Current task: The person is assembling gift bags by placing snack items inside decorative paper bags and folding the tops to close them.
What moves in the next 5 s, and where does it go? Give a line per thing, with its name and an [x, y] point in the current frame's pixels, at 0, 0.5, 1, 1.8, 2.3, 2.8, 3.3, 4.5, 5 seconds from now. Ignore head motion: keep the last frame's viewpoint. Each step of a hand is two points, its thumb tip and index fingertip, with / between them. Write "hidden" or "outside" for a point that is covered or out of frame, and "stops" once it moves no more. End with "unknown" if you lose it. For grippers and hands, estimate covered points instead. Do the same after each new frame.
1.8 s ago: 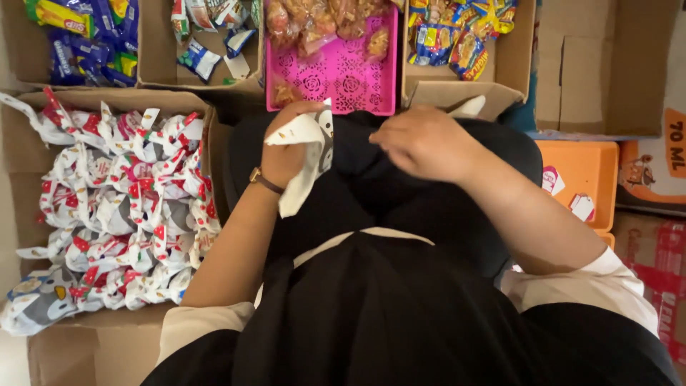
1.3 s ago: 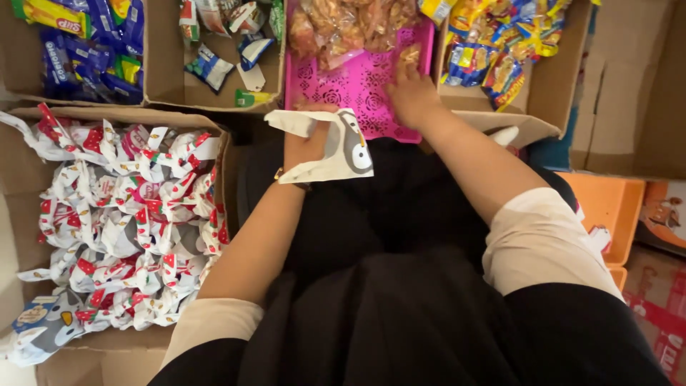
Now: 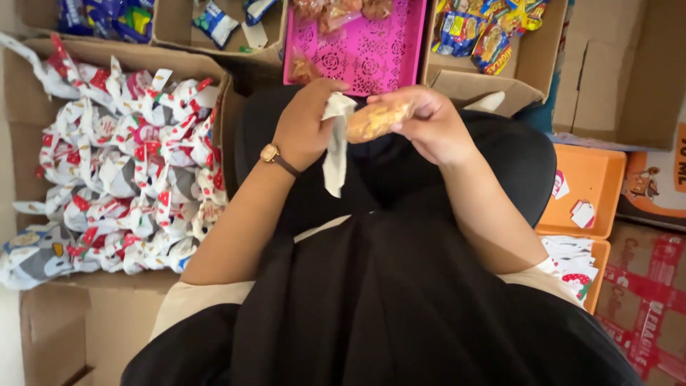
penguin-print gift bag: [337, 131] [341, 172] [343, 171] [337, 179] [343, 148] [349, 91] [339, 84] [325, 155] [316, 163]
brown snack in clear wrap: [377, 119] [340, 191] [335, 183] [337, 171] [340, 132] [343, 94] [335, 79] hidden hidden
small blue and white snack packet: [258, 9] [258, 9] [258, 9] [258, 9] [258, 9] [258, 9] [271, 1] [303, 163] [303, 170]
left hand: [334, 112]/[346, 87] [318, 161]/[340, 138] [339, 168]/[352, 144] [322, 168]/[344, 146] [352, 169]/[340, 83] [274, 23]/[271, 9] [267, 35]/[273, 11] [309, 174]/[297, 149] [323, 152]/[326, 122]
right hand: [390, 128]/[384, 96] [365, 185]/[357, 180] [353, 184]/[355, 170] [346, 191]/[326, 183] [352, 178]/[344, 165] [370, 122]/[343, 103] [357, 112]/[342, 97] [348, 173]/[322, 169] [342, 187]/[334, 184]

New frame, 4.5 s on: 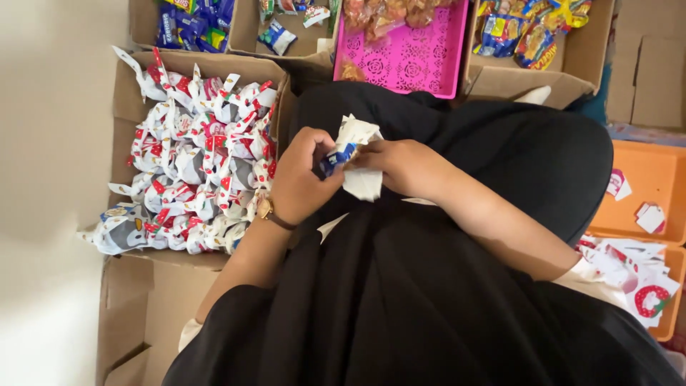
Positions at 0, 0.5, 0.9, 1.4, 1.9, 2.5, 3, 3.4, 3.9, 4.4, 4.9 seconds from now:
penguin-print gift bag: [357, 152] [349, 161] [345, 164] [340, 171] [348, 160] [345, 158] [369, 91] [352, 56] [344, 58] [348, 69] [360, 137]
small blue and white snack packet: [338, 159] [337, 164] [337, 169] [337, 175] hidden hidden [362, 77] [348, 48] [343, 48] [341, 61] [340, 133]
long dark blue snack packet: hidden hidden hidden hidden hidden hidden hidden hidden hidden [214, 18] [320, 150]
left hand: [342, 170]/[332, 145] [356, 151]/[359, 124] [351, 144]/[360, 134] [328, 140]/[346, 135] [337, 167]/[332, 111] [342, 156]/[347, 121] [286, 66]/[273, 46] [212, 36]/[213, 28] [203, 47]/[192, 30] [212, 32]/[193, 18] [298, 154]/[304, 140]
right hand: [378, 170]/[354, 167] [372, 184]/[365, 182] [370, 187]/[361, 177] [360, 188]/[356, 193] [374, 180]/[350, 173] [371, 177]/[349, 171] [390, 122]/[375, 96] [373, 86]/[362, 65] [361, 81]/[350, 64] [367, 88]/[350, 77] [376, 150]/[358, 141]

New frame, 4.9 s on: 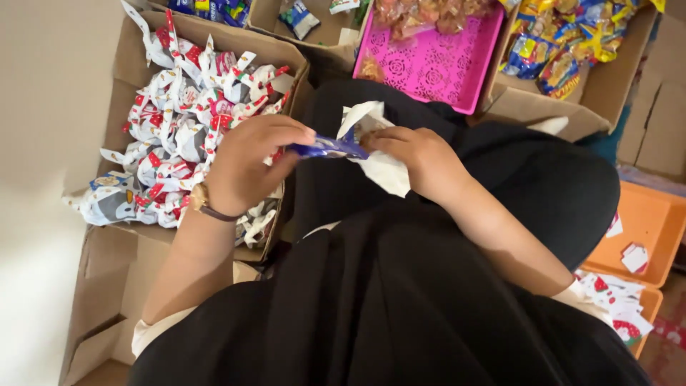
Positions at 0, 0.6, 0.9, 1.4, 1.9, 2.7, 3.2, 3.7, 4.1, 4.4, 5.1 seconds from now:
penguin-print gift bag: [370, 139] [366, 177] [368, 168] [367, 168] [370, 167] [370, 160] [356, 149] [371, 174] [404, 218] [437, 225] [475, 212]
long dark blue snack packet: [327, 149] [345, 169] [347, 161] [358, 160] [362, 155] [356, 153] [352, 152] [367, 176] [408, 202] hidden hidden
left hand: [303, 149]/[311, 136] [317, 154]/[327, 159] [322, 164]/[331, 168] [341, 155]/[344, 160] [344, 151]/[345, 155] [371, 144]/[371, 145] [313, 150]/[322, 84] [355, 191]/[366, 143] [388, 235]/[405, 178] [410, 242]/[420, 193] [491, 234]/[482, 199]
right hand: [385, 155]/[367, 144] [382, 180]/[370, 172] [387, 176]/[374, 168] [384, 190]/[375, 177] [388, 185]/[366, 172] [396, 190]/[364, 175] [391, 183]/[364, 149] [387, 204]/[377, 191] [504, 221]/[473, 223] [469, 232]/[467, 181] [512, 200]/[512, 188]

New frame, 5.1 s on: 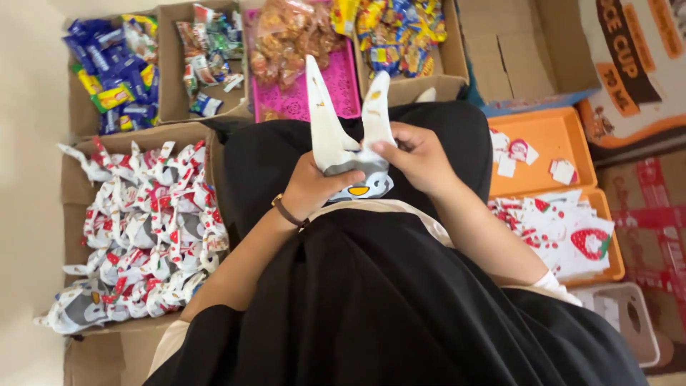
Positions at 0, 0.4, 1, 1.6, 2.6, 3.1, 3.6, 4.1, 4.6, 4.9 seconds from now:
penguin-print gift bag: [356, 172] [397, 185] [415, 188] [408, 177] [396, 180] [375, 183] [356, 190] [339, 188] [336, 181] [340, 181]
pink and white gift tag: hidden hidden [565, 154] [490, 159] [539, 96] [487, 110] [441, 120] [426, 103] [417, 125] [407, 156]
left hand: [372, 181]/[359, 161] [378, 177]/[373, 168] [405, 188]/[401, 165] [398, 176]/[395, 157] [385, 185]/[380, 161] [365, 190]/[360, 166] [357, 201]/[348, 178] [344, 198]/[331, 173] [337, 189]/[329, 169] [341, 191]/[332, 169]
right hand: [373, 150]/[372, 143] [423, 120]/[424, 116] [538, 99]/[530, 87] [492, 174]/[497, 173] [536, 113]/[539, 112] [500, 119]/[498, 118] [470, 116]/[468, 110] [444, 106]/[439, 91] [419, 143]/[402, 119] [425, 143]/[407, 124]

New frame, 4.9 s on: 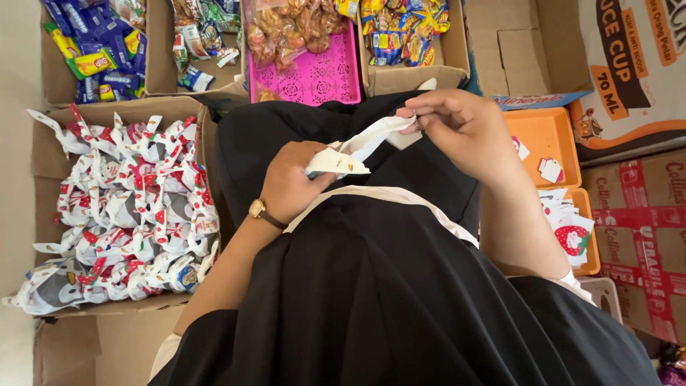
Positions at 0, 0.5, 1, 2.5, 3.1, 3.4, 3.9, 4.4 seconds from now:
penguin-print gift bag: [337, 161] [336, 164] [344, 171] [336, 178] [333, 175] [345, 186] [333, 169] [332, 172]
pink and white gift tag: [405, 136] [400, 110] [399, 124] hidden [364, 174] hidden hidden hidden
left hand: [336, 173]/[328, 150] [337, 176]/[329, 154] [343, 182]/[337, 160] [346, 180]/[333, 158] [341, 174]/[328, 152] [352, 185]/[340, 161] [287, 134]/[306, 147] [303, 142]/[303, 120]
right hand: [424, 122]/[406, 103] [416, 127]/[408, 105] [385, 148]/[391, 102] [381, 148]/[355, 134] [370, 147]/[356, 117] [358, 155]/[351, 128] [355, 139]/[348, 121] [349, 137]/[343, 128]

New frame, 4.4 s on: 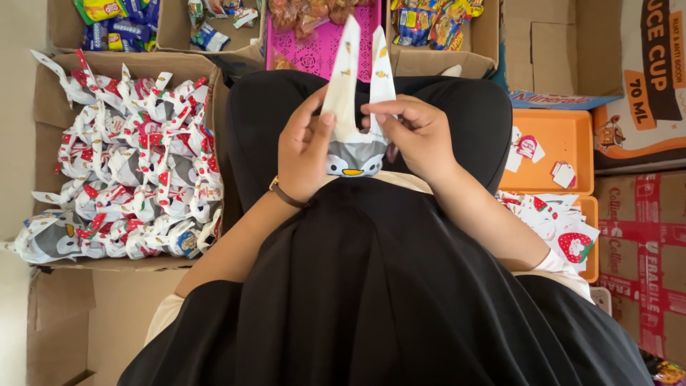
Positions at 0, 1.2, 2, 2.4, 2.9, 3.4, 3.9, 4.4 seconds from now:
penguin-print gift bag: [354, 150] [358, 160] [336, 147] [343, 156] [357, 167] [332, 159] [208, 130] [161, 110]
pink and white gift tag: hidden hidden [370, 175] [359, 176] [367, 179] [367, 149] [231, 120] [173, 89]
left hand: [328, 114]/[330, 91] [335, 116]/[358, 101] [311, 102]/[303, 83] [362, 145]/[355, 125] [369, 156]/[364, 154] [326, 131]/[336, 133] [216, 118]/[182, 104] [171, 98]/[136, 99]
right hand: [376, 115]/[371, 105] [373, 123]/[365, 133] [367, 169]/[352, 167] [356, 163]/[349, 159] [369, 139]/[372, 97] [370, 145]/[362, 121] [395, 130]/[387, 90] [428, 118]/[420, 105]

